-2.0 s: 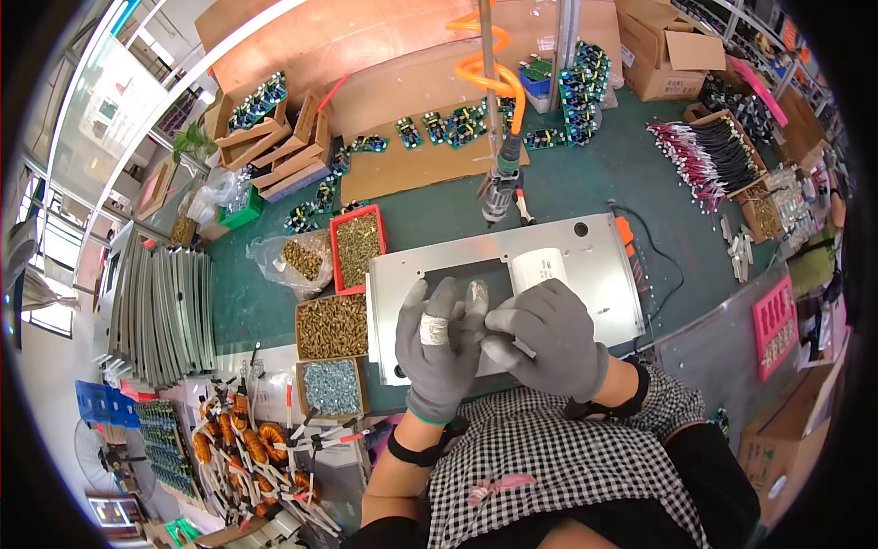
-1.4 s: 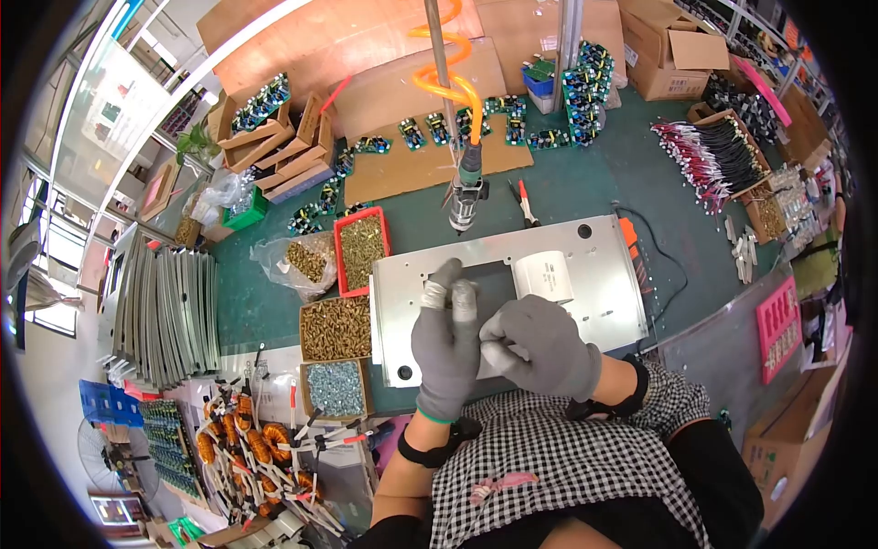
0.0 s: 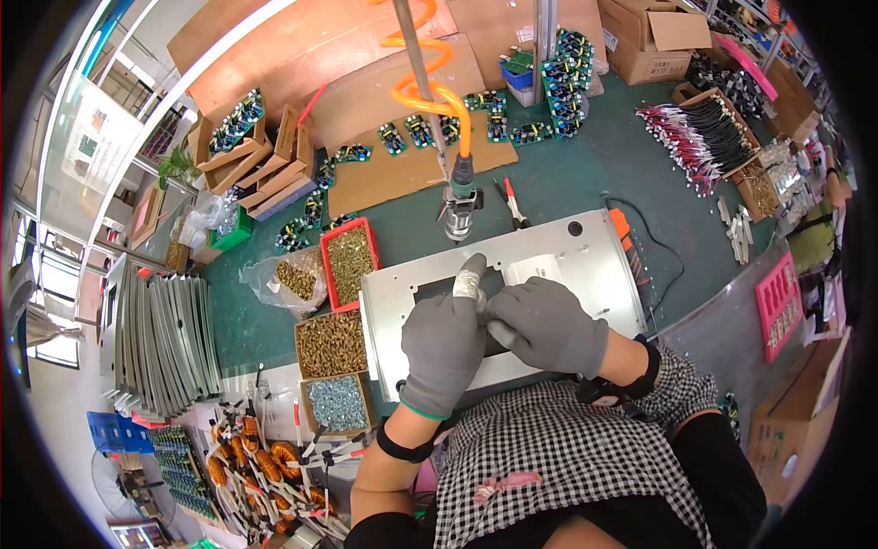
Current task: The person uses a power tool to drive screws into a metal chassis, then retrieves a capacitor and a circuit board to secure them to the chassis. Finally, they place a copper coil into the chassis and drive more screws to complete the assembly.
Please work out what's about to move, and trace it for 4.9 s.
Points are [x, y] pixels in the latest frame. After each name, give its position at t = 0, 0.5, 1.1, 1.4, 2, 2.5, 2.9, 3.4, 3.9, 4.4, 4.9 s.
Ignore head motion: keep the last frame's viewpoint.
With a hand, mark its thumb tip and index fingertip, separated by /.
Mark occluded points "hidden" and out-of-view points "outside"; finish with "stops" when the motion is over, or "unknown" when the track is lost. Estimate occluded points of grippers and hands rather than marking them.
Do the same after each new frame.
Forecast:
metal chassis plate with white capacitor: [502, 281] [502, 281] [502, 281] [502, 281] [502, 281] [507, 306] stops
green circuit board: hidden hidden hidden hidden hidden hidden hidden [307, 202] [492, 239] [591, 267] [589, 276]
orange electric screwdriver: [627, 243] [627, 243] [627, 243] [627, 243] [627, 243] [627, 243] [627, 243] [627, 243] [627, 243] [627, 243] [679, 217]
left hand: [477, 302]/[475, 258] [472, 295]/[477, 273] [482, 295]/[451, 256] [470, 321]/[481, 306] [394, 346]/[401, 333] [363, 266]/[369, 261] [330, 208]/[323, 209] [315, 208]/[294, 194] [504, 245]/[495, 194] [619, 271]/[592, 255] [454, 294]/[456, 274]
right hand: [496, 329]/[498, 317] [492, 345]/[495, 338] [496, 349]/[503, 344] [497, 373]/[504, 370] [629, 254]/[617, 259] [615, 220]/[606, 213] [519, 181]/[534, 128] [483, 195]/[471, 149] [570, 170]/[555, 124] [663, 266]/[659, 252] [686, 215]/[666, 210]

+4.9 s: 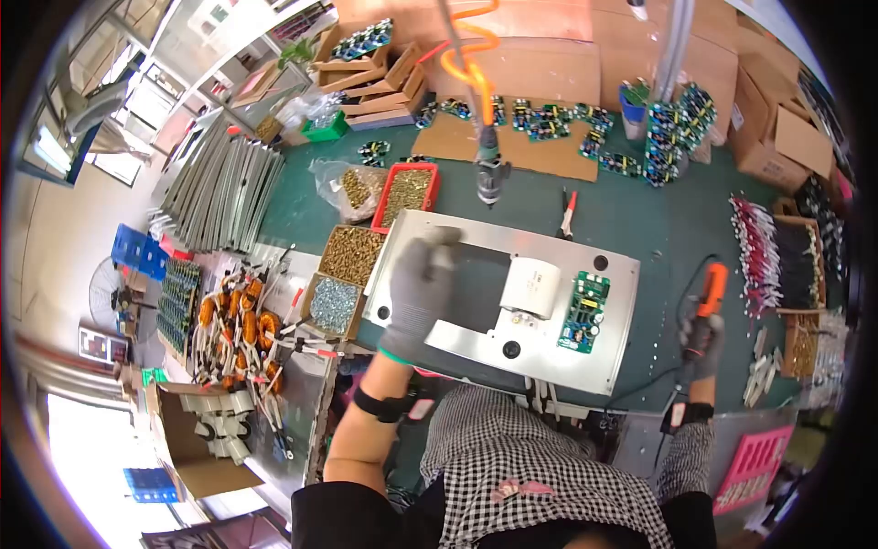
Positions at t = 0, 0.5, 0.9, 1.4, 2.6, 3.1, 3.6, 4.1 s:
orange electric screwdriver: [705, 313] [774, 436] [687, 513] [613, 471] [694, 329] [736, 271] [738, 241] [745, 237]
left hand: [442, 247]/[453, 233] [395, 205]/[395, 202] [406, 205]/[409, 199] [390, 183]/[398, 181] [553, 267]/[544, 315] [545, 231]/[560, 247] [580, 306]/[611, 301] [588, 319]/[601, 308]
right hand: [712, 316]/[699, 300] [780, 441]/[803, 394] [696, 527]/[765, 467] [597, 537]/[726, 460] [685, 431]/[787, 315] [708, 309]/[763, 235] [689, 244]/[735, 210] [696, 241]/[736, 215]

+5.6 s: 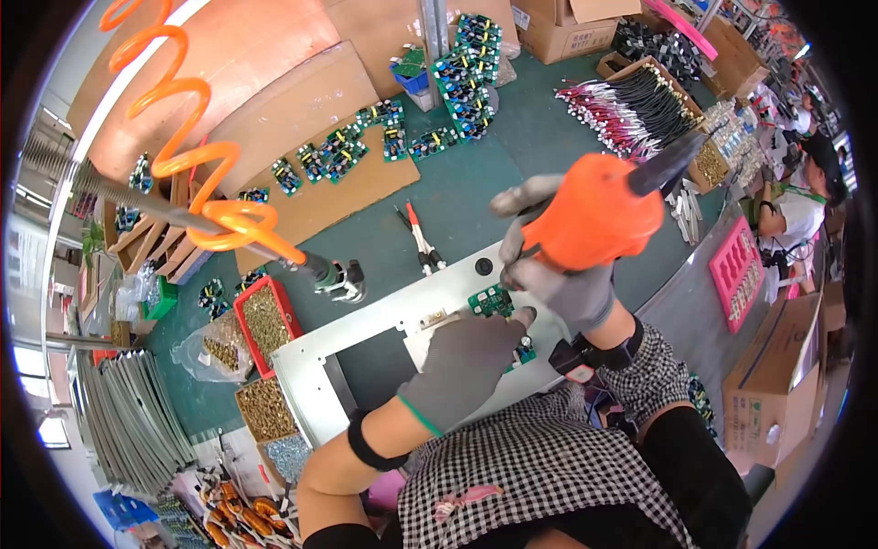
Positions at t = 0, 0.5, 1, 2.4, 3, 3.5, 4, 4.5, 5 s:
orange electric screwdriver: [583, 220] [629, 440] [628, 496] outside [623, 487] [595, 392] [552, 396] [623, 458] [634, 465]
left hand: [510, 352]/[510, 330] [407, 370]/[471, 345] [439, 412]/[464, 383] [460, 412]/[472, 400] [456, 399]/[466, 385] [481, 395]/[485, 373] [473, 391]/[485, 382] [471, 386]/[491, 390] [478, 390]/[500, 390]
right hand: [521, 264]/[526, 194] [626, 471]/[682, 356] [622, 521]/[696, 437] outside/[629, 531] [557, 495]/[628, 437] [528, 404]/[557, 358] [499, 406]/[496, 383] [569, 473]/[616, 419] [593, 492]/[639, 426]

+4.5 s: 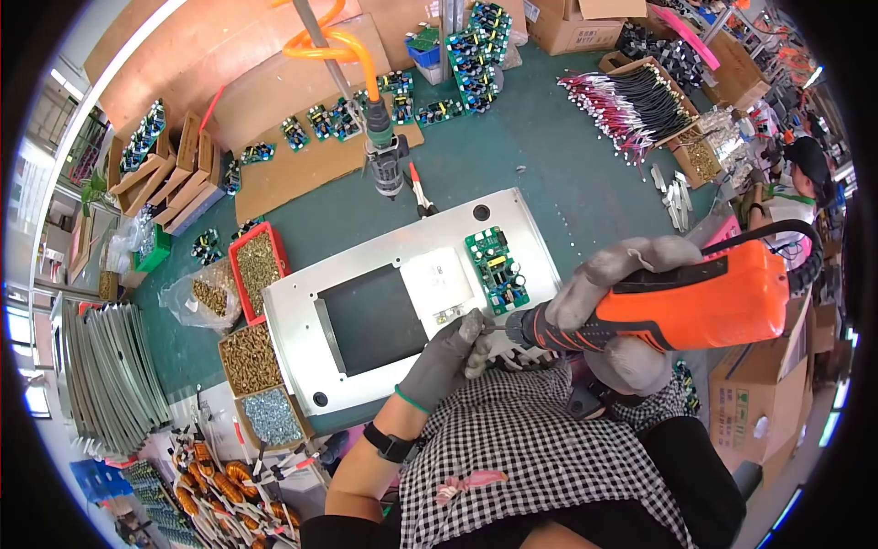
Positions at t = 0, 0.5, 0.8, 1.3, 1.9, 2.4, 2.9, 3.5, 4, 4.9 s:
orange electric screwdriver: [665, 305] [677, 314] [681, 302] [660, 272] [622, 281] [622, 285] [581, 319] [663, 331] [652, 319] [492, 165]
left hand: [472, 315]/[491, 329] [480, 313]/[502, 326] [483, 314]/[508, 327] [489, 346]/[506, 335] [485, 331]/[498, 322] [487, 330]/[499, 319] [462, 333]/[483, 330] [462, 331]/[492, 342] [450, 322]/[488, 342] [463, 342]/[478, 336]
right hand: [604, 344]/[646, 251] [636, 370]/[673, 258] [649, 358]/[686, 239] [592, 290]/[636, 219] [554, 293]/[579, 247] [553, 299]/[578, 249] [523, 333]/[531, 278] [630, 388]/[675, 253] [601, 387]/[647, 246] [462, 209]/[445, 152]

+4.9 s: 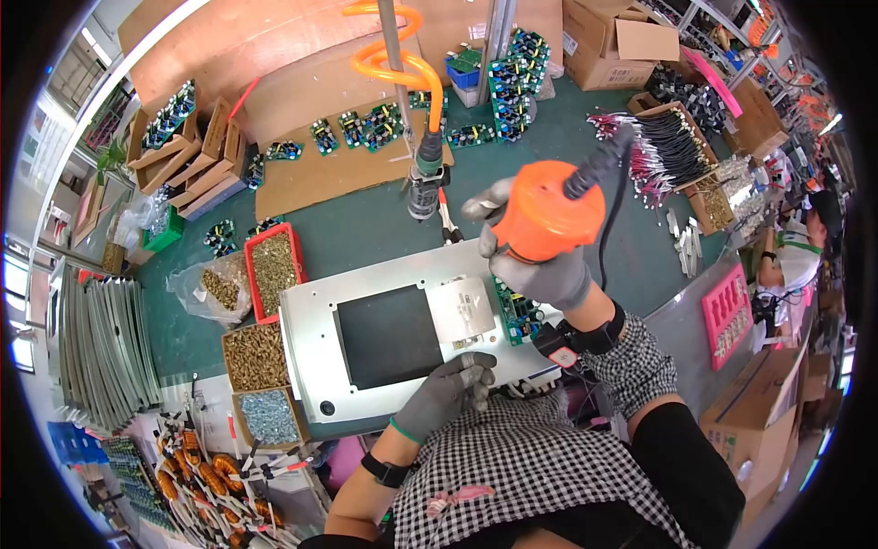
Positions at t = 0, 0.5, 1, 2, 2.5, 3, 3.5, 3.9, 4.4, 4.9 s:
metal chassis plate with white capacitor: [423, 329] [423, 329] [423, 329] outside hidden hidden hidden hidden hidden hidden
orange electric screwdriver: [542, 217] [543, 193] [648, 194] hidden hidden hidden [600, 300] stops
left hand: [479, 369]/[492, 365] [476, 371]/[493, 365] [453, 422]/[466, 411] outside unknown
right hand: [502, 249]/[496, 195] [497, 225]/[510, 167] [648, 182]/[647, 166] [435, 494]/[407, 473] unknown

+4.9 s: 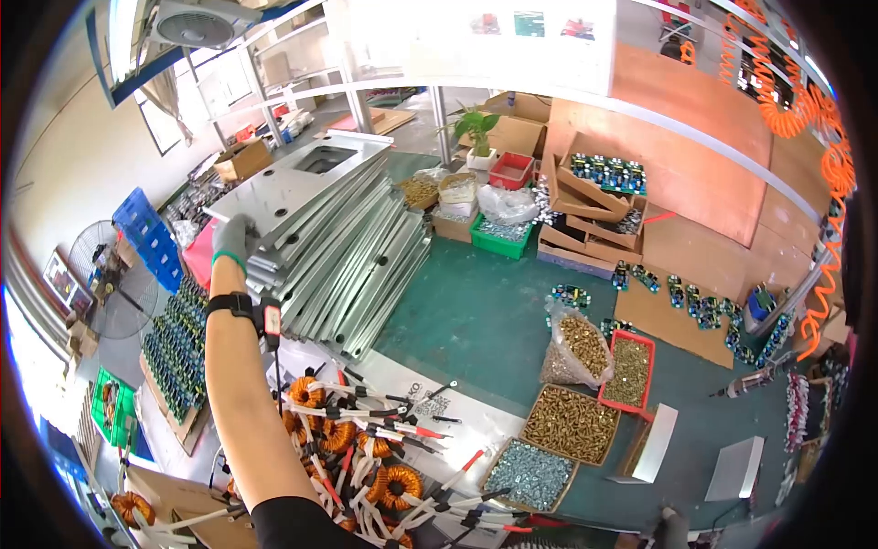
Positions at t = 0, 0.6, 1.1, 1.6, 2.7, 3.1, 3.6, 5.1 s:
bare metal chassis plate: [302, 178] [586, 253] [729, 403] [677, 453] [693, 447] [700, 451] stops
copper coil with white leads: hidden hidden hidden hidden hidden [279, 439] [270, 429] outside
left hand: [246, 219]/[252, 225] [591, 457]/[561, 423] [729, 491]/[722, 459] [705, 505]/[701, 494] [323, 533]/[307, 514] [308, 443]/[295, 439] [276, 443]/[271, 433] outside
right hand: [667, 508]/[656, 509] [710, 368]/[683, 336] [803, 422]/[786, 410] [737, 434]/[734, 421] [694, 504]/[688, 498] [685, 536]/[681, 529] [661, 531]/[656, 525] outside

